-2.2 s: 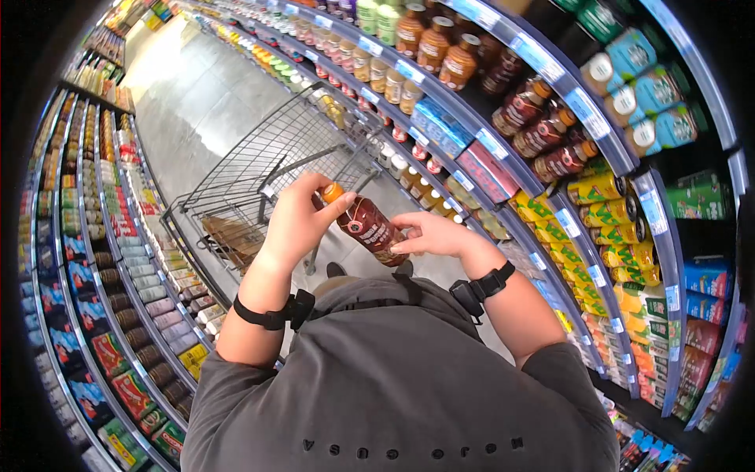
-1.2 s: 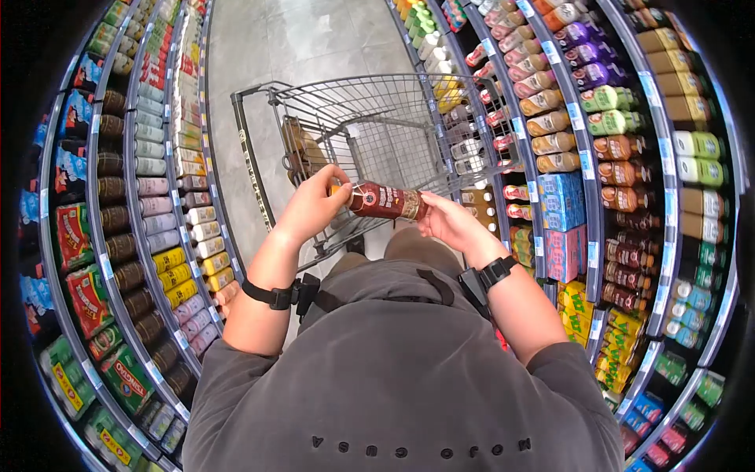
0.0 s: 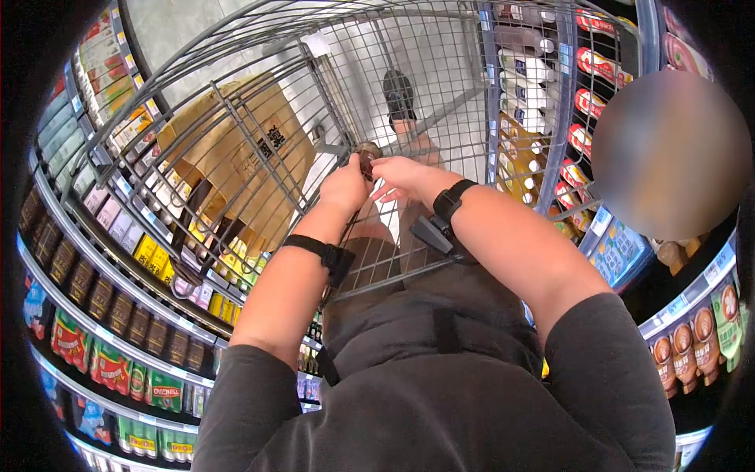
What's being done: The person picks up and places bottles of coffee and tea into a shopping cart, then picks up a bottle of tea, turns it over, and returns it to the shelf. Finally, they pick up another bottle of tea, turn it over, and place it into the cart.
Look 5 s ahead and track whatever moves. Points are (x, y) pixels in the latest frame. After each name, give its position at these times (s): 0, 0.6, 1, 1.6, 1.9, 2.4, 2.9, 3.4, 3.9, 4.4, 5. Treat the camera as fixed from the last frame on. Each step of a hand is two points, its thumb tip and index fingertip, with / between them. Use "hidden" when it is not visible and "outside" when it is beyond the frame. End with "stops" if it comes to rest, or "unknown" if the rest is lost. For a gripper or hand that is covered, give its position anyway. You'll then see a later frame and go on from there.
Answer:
dark red tea bottle with orange cap: (367, 160) (362, 168) (362, 180) stops
dark red tea bottle with orange cap: (628, 386) (628, 386) (628, 386) (628, 386) (628, 386) (628, 386) (628, 386) (628, 386) (623, 391) (597, 432) (519, 439)
left hand: (367, 183)/(354, 161) (356, 190)/(335, 170) (283, 307)/(272, 278) (294, 375)/(289, 354) (362, 400)/(372, 385) (515, 409)/(536, 396) (559, 408)/(575, 400) (613, 415)/(626, 414) (624, 406)/(632, 400) (589, 440)/(601, 443) (532, 458)/(538, 463)
right hand: (369, 177)/(367, 169) (397, 162)/(395, 151) (452, 227)/(437, 196) (493, 362)/(493, 346) (507, 375)/(510, 362) (530, 392)/(534, 384) (548, 408)/(556, 400) (573, 431)/(598, 420) (594, 420)/(620, 409) (574, 432)/(600, 420) (502, 442)/(518, 427)

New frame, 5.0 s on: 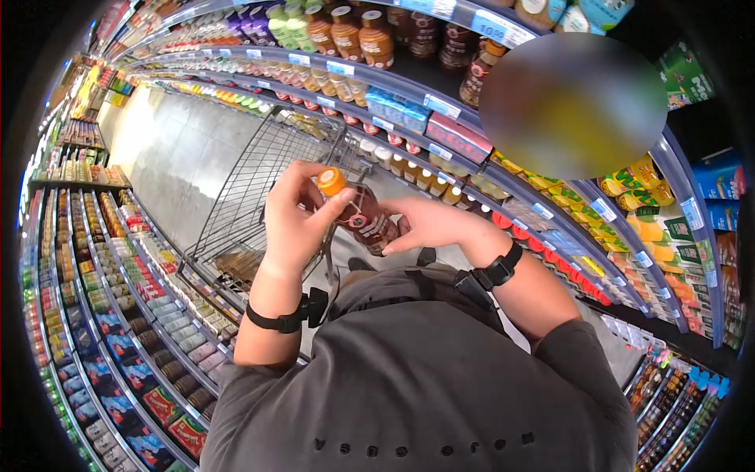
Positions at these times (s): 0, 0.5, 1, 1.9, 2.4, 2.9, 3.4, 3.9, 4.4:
dark red tea bottle with orange cap: (363, 216) (253, 292) (229, 306) (266, 250) (289, 239) (300, 239) (283, 233) (285, 242) (285, 242)
left hand: (344, 192)/(326, 179) (203, 280)/(204, 278) (194, 318)/(195, 317) (244, 243)/(241, 241) (282, 238)/(277, 239) (291, 237)/(288, 236) (274, 234)/(271, 233) (218, 282)/(218, 290) (209, 309)/(212, 313)
right hand: (387, 252)/(371, 218) (270, 307)/(270, 297) (228, 290)/(235, 291) (268, 238)/(275, 241) (281, 234)/(290, 237) (290, 238)/(296, 240) (290, 216)/(294, 218) (267, 212)/(270, 217) (313, 239)/(311, 240)

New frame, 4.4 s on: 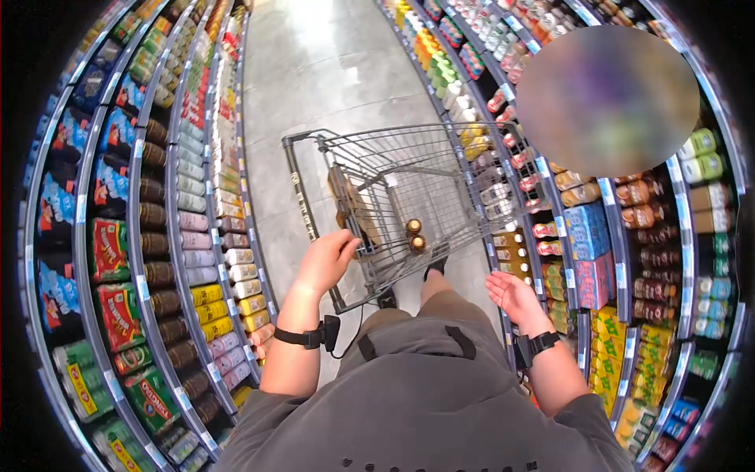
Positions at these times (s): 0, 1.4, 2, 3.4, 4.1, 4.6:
dark red tea bottle with orange cap: hidden (658, 298) (658, 298) (647, 337) (599, 332) (481, 274)
left hand: (358, 244)/(350, 247) (609, 326)/(608, 321) (635, 304)/(633, 297) (643, 340)/(651, 332) (597, 317)/(599, 306) (457, 255)/(451, 242)
right hand: (504, 277)/(495, 273) (604, 385)/(602, 374) (643, 356)/(642, 338) (626, 340)/(621, 321) (588, 328)/(571, 319) (516, 267)/(494, 261)

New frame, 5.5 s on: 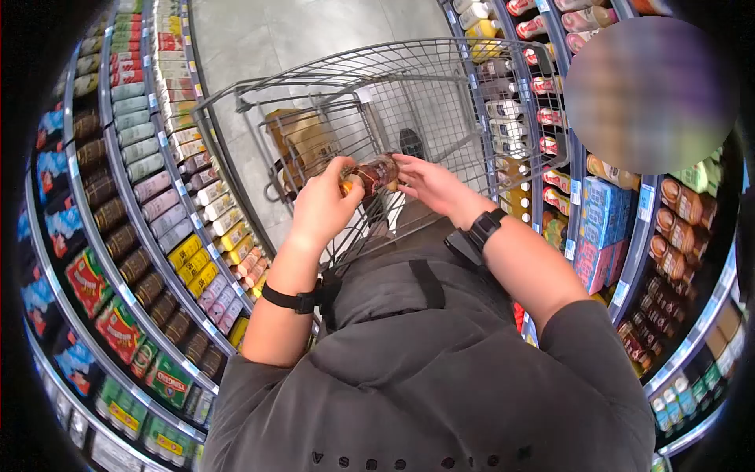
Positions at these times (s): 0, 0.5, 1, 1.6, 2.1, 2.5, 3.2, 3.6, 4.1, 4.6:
dark red tea bottle with orange cap: (373, 177) (381, 139) (388, 140) (384, 142) stops
left hand: (360, 182)/(353, 167) (382, 137)/(373, 129) (389, 141)/(382, 132) (386, 143)/(378, 132) (381, 142)/(372, 132) (309, 185)/(302, 192) (286, 253)/(275, 259) (378, 275)/(367, 273) (551, 326)/(545, 324) (585, 348)/(582, 345)
right hand: (404, 166)/(392, 157) (391, 139)/(388, 139) (398, 139)/(393, 139) (393, 141)/(389, 142) (402, 148)/(399, 145) (432, 170)/(422, 161) (492, 292)/(485, 272) (521, 327)/(517, 310) (544, 362)/(544, 351) (563, 374)/(565, 362)

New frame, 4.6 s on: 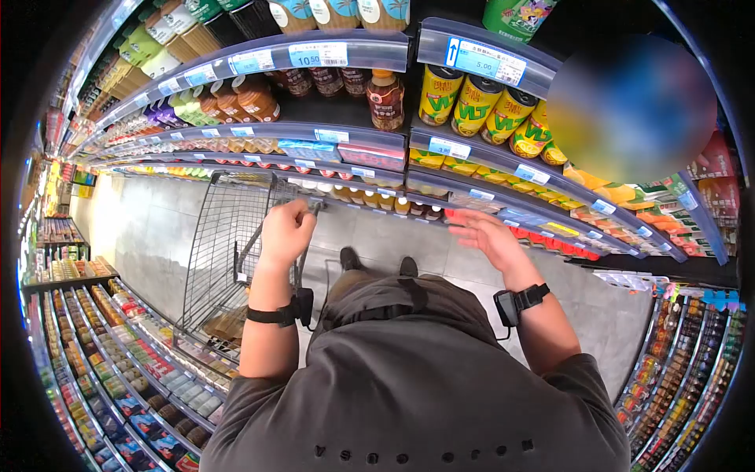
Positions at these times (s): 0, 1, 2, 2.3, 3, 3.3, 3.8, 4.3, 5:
dark red tea bottle with orange cap: (385, 100) (386, 105) (346, 223) (317, 254) (222, 354) (211, 361) (201, 346) (211, 304) (239, 284)
left hand: (307, 215)/(302, 219) (369, 82)/(372, 75) (353, 228)/(342, 205) (294, 260)/(282, 247) (211, 367)/(207, 371) (203, 378)/(203, 382) (193, 358)/(206, 370) (196, 313)/(207, 324) (236, 284)/(240, 297)
right hand: (475, 219)/(458, 211) (407, 143)/(413, 98) (387, 222)/(369, 212) (356, 244)/(341, 239) (227, 331)/(230, 326) (208, 339)/(211, 336) (192, 327)/(197, 321) (210, 288)/(217, 287) (235, 284)/(244, 282)

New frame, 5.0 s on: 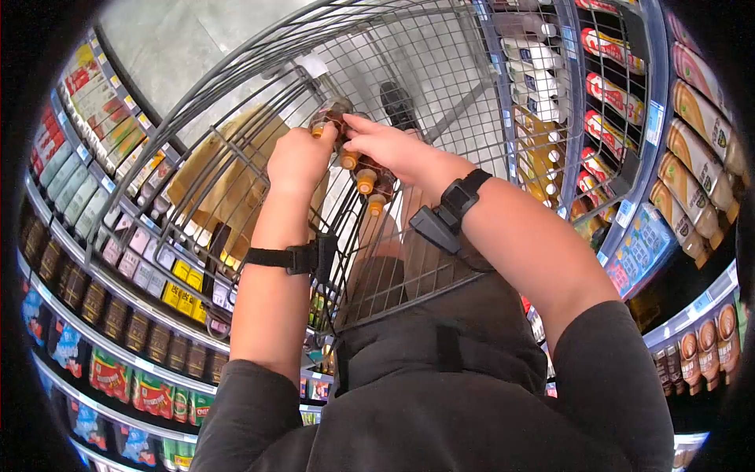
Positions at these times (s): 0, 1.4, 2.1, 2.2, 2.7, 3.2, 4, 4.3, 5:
dark red tea bottle with orange cap: (380, 192) (381, 190) (380, 232) (377, 252) (311, 402) outside (570, 428) (597, 408) (629, 397)
left hand: (332, 126)/(308, 147) (390, 207)/(368, 212) (371, 285)/(356, 276) (362, 309)/(346, 296) (266, 422)/(268, 402) outside (549, 436)/(568, 423) (578, 416)/(597, 403) (618, 395)/(633, 390)
right hand: (344, 143)/(342, 123) (390, 183)/(386, 185) (394, 202)/(387, 196) (389, 218)/(374, 207) (367, 396)/(339, 367) outside/(377, 455) (539, 432)/(560, 416) (573, 413)/(594, 399) (600, 404)/(623, 396)

